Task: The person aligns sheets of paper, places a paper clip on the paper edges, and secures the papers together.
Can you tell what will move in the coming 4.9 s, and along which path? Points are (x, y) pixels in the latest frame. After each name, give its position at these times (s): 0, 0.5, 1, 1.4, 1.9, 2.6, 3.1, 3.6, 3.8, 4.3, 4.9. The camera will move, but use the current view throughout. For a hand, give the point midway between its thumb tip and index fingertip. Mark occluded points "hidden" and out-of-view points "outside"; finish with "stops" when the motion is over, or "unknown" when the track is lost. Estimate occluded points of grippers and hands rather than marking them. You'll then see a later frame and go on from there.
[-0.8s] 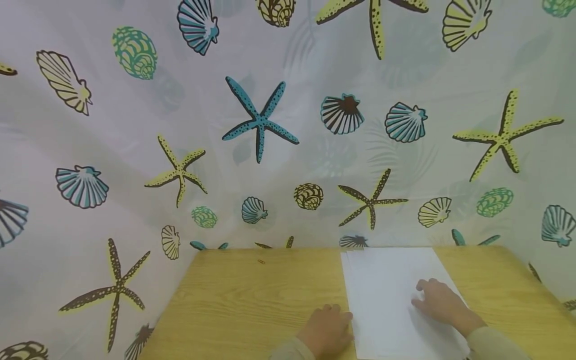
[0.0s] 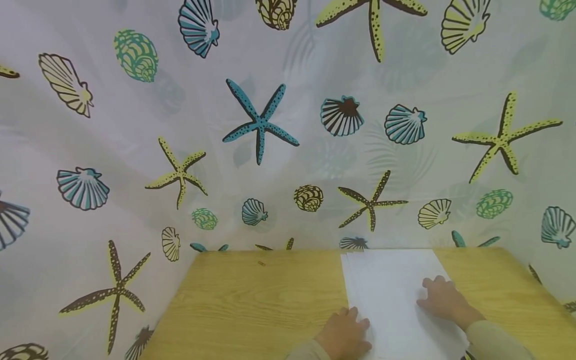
left hand: (368, 329) (373, 334) (375, 335) (375, 337) (377, 337) (376, 337) (377, 337) (377, 340) (379, 343) (374, 343) (371, 344)
right hand: (416, 288) (413, 286) (412, 289) (413, 290) (412, 290) (411, 291) (411, 291) (410, 293) (409, 294) stops

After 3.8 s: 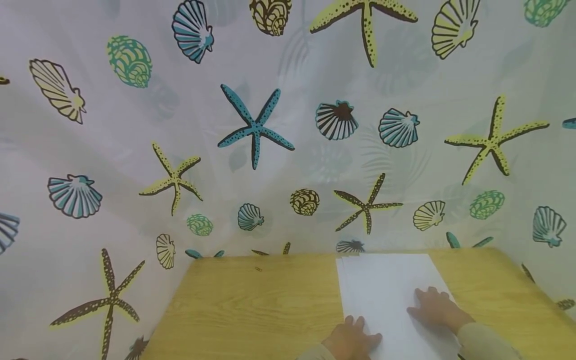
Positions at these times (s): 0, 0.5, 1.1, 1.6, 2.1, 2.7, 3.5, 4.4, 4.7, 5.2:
stack of white paper sheets: (394, 306) (392, 308) (391, 308) (390, 309) (386, 310) (379, 310) (373, 312) (369, 312) stops
left hand: (377, 346) (373, 346) (370, 347) (370, 348) (366, 348) (363, 355) (358, 358) (354, 357) (353, 358) (348, 359)
right hand: (406, 295) (404, 296) (405, 300) (403, 302) (400, 302) (393, 305) (389, 308) (386, 309) stops

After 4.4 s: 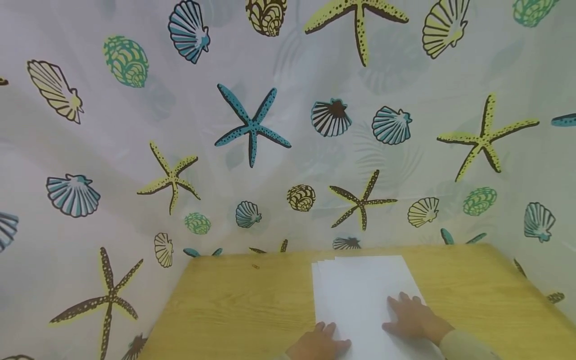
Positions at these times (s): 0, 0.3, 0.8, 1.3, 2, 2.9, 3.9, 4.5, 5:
stack of white paper sheets: (364, 309) (364, 308) (360, 309) (356, 309) (351, 309) (343, 310) stops
left hand: (349, 353) (348, 353) (343, 355) (340, 355) (335, 353) (329, 357) (321, 353) (303, 320) (306, 317)

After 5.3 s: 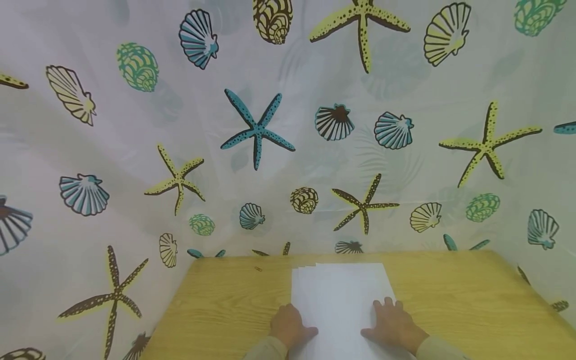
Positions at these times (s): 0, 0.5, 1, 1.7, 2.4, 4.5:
left hand: (307, 318) (307, 318) (308, 316) (305, 310) (319, 320) (316, 316)
right hand: (366, 314) (366, 314) (367, 313) (373, 311) (373, 313) (386, 294)

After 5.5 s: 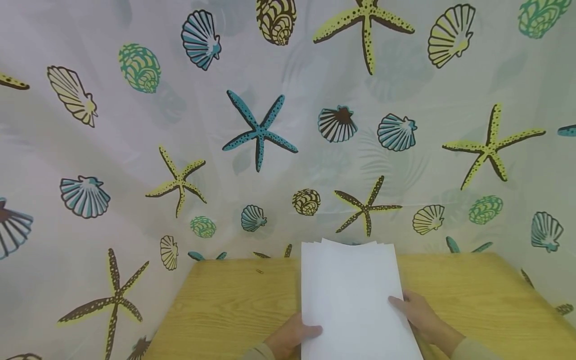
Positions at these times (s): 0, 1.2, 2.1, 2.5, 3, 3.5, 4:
left hand: (322, 316) (318, 304) (315, 302) (314, 298) (313, 296) (318, 296) (322, 301)

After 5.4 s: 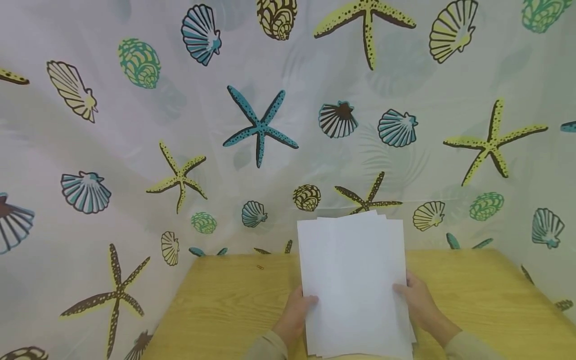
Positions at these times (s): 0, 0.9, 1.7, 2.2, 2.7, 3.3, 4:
stack of white paper sheets: (355, 286) (352, 284) (353, 283) (352, 284) (352, 283) (351, 277) (350, 272)
left hand: (316, 285) (313, 283) (313, 281) (316, 277) (317, 278) (317, 273) (316, 269)
right hand: (393, 273) (389, 270) (389, 270) (388, 271) (387, 269) (386, 265) (384, 263)

